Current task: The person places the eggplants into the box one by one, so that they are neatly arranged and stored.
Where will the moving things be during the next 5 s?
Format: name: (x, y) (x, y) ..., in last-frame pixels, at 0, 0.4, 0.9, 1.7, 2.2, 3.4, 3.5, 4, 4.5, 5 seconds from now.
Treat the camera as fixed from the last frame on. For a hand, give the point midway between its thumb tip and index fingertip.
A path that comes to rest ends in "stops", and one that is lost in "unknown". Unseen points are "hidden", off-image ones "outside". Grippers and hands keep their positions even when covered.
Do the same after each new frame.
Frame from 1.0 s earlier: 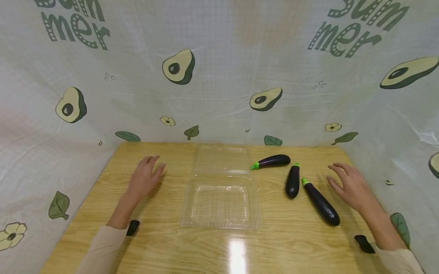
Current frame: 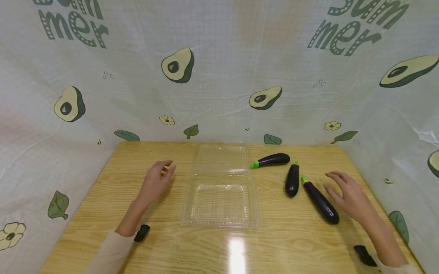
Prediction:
dark purple eggplant with green stem: (321, 202) (321, 202) (321, 202) (320, 201) (320, 201) (316, 190) (314, 189) (304, 186) (290, 182) (275, 182)
left hand: (173, 166) (179, 168) (185, 172) (189, 178) stops
right hand: (331, 183) (329, 187) (326, 193) (322, 199) (323, 201) (319, 191) (318, 191) (308, 187) (295, 185) (280, 186)

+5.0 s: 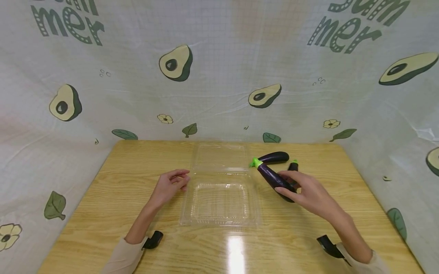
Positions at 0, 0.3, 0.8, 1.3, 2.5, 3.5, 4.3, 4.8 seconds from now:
dark purple eggplant with green stem: (275, 181) (266, 182) (251, 185) (236, 190) (221, 209) stops
right hand: (280, 185) (271, 186) (255, 188) (239, 194) (223, 213) (229, 206) (250, 187) (262, 179)

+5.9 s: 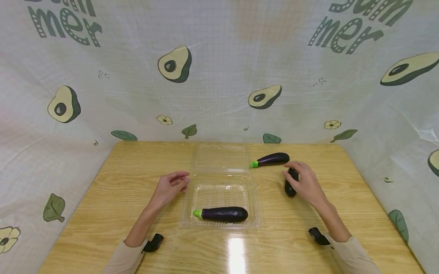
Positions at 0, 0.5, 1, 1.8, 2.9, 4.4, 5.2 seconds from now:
dark purple eggplant with green stem: (292, 180) (292, 179) (292, 180) (294, 176) (281, 168) (242, 167) (228, 183)
right hand: (287, 171) (291, 174) (295, 174) (299, 174) (285, 169) (246, 172) (231, 187)

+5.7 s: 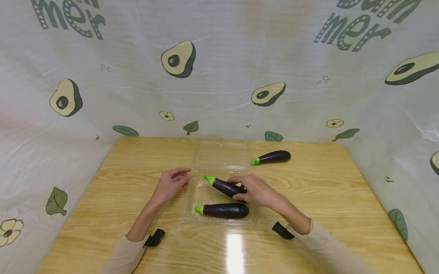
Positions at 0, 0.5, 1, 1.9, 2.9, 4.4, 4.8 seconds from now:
dark purple eggplant with green stem: (226, 187) (225, 196) stops
right hand: (231, 192) (229, 199) (230, 198) (242, 183) (260, 169) (270, 161) (271, 160)

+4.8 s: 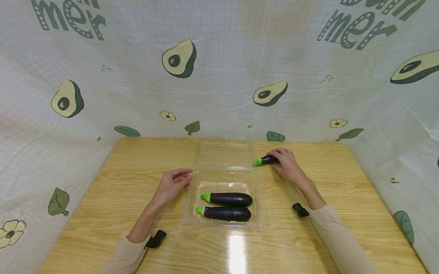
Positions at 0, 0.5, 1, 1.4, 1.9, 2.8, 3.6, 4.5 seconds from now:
dark purple eggplant with green stem: (272, 159) (273, 161) (278, 162) (280, 163) (280, 165) (277, 164) (258, 166) (237, 173)
right hand: (273, 161) (275, 161) (279, 163) (280, 164) (280, 165) (275, 163) (255, 165) (232, 173)

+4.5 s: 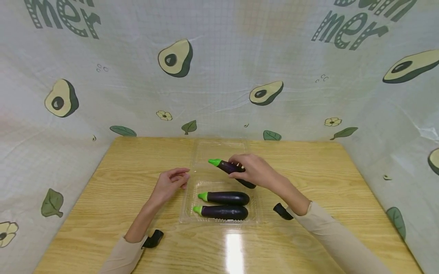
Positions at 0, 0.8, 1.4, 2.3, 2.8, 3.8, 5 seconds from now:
dark purple eggplant with green stem: (234, 172) (224, 179) (223, 183) stops
left hand: (188, 175) (188, 175) (188, 175) (188, 175) (186, 172) (186, 159) (190, 154)
right hand: (229, 172) (221, 182) (221, 186) (227, 185) (239, 176) (254, 158) (254, 151)

